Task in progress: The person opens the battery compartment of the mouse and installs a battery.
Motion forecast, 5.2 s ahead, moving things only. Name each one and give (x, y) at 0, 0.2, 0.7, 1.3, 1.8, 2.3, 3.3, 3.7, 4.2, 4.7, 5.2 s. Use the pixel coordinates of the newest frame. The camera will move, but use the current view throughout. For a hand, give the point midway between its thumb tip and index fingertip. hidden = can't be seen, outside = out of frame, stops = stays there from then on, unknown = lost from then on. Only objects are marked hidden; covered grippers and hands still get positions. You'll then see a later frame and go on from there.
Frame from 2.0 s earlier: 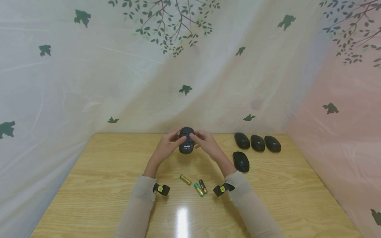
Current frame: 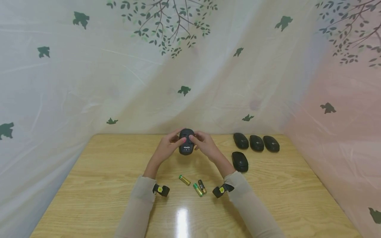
black wireless mouse: (186, 142) (186, 142) (187, 142) (187, 144) (188, 145) (188, 145) (192, 146) (193, 145) (200, 141) (207, 141) (211, 142)
left hand: (186, 134) (186, 134) (187, 134) (187, 136) (189, 138) (189, 141) (192, 141) (193, 142) (199, 140) (207, 142) (212, 144)
right hand: (190, 136) (190, 136) (190, 137) (191, 139) (192, 140) (192, 141) (196, 141) (197, 142) (203, 139) (211, 140) (214, 142)

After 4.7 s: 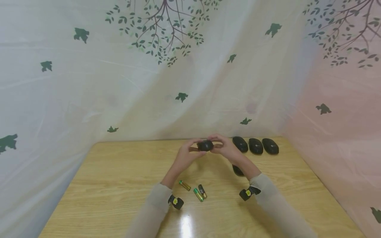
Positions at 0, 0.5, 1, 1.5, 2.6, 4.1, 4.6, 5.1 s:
black wireless mouse: (205, 145) (209, 146) (213, 145) (215, 145) (233, 148) (253, 161) stops
left hand: (206, 147) (210, 148) (213, 148) (215, 147) (233, 149) (251, 160) stops
right hand: (209, 145) (213, 146) (215, 145) (217, 145) (236, 148) (255, 160) stops

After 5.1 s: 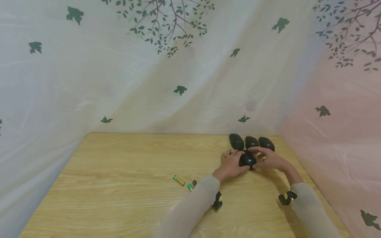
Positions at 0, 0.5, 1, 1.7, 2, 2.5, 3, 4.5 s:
black wireless mouse: (236, 141) (236, 141) (236, 141) (231, 141) (230, 140) (226, 139) (217, 132) (188, 133)
left hand: (247, 158) (232, 142) (231, 143) (230, 145) (227, 143) (223, 141) (214, 135) (187, 134)
right hand: (251, 157) (242, 140) (237, 140) (232, 142) (231, 142) (226, 140) (219, 134) (191, 134)

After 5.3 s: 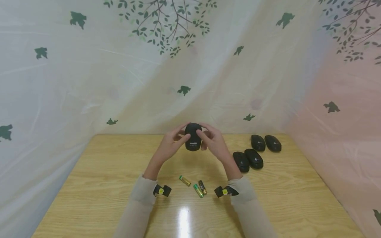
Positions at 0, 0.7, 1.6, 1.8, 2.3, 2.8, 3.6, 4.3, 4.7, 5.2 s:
black wireless mouse: (193, 137) (192, 141) (191, 146) (192, 147) (192, 147) (192, 147) (192, 146) (187, 150) stops
black mouse battery cover: (193, 128) (192, 133) (191, 138) (192, 138) (192, 138) (192, 138) (192, 135) (199, 134) (203, 141) (205, 149)
left hand: (191, 130) (190, 135) (190, 140) (191, 140) (191, 140) (190, 141) (189, 139) (186, 143) stops
right hand: (198, 129) (194, 133) (193, 136) (193, 136) (193, 136) (194, 137) (193, 135) (200, 137) (205, 143) (207, 149)

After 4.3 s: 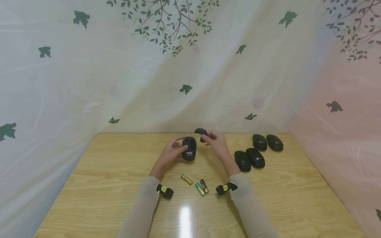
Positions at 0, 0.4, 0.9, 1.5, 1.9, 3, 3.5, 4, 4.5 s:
black mouse battery cover: (201, 133) (205, 141) (207, 148) (206, 150) (206, 151) hidden (207, 152) stops
right hand: (202, 136) (207, 142) (209, 148) (209, 150) (209, 151) (196, 157) (186, 171) (184, 178) (185, 179)

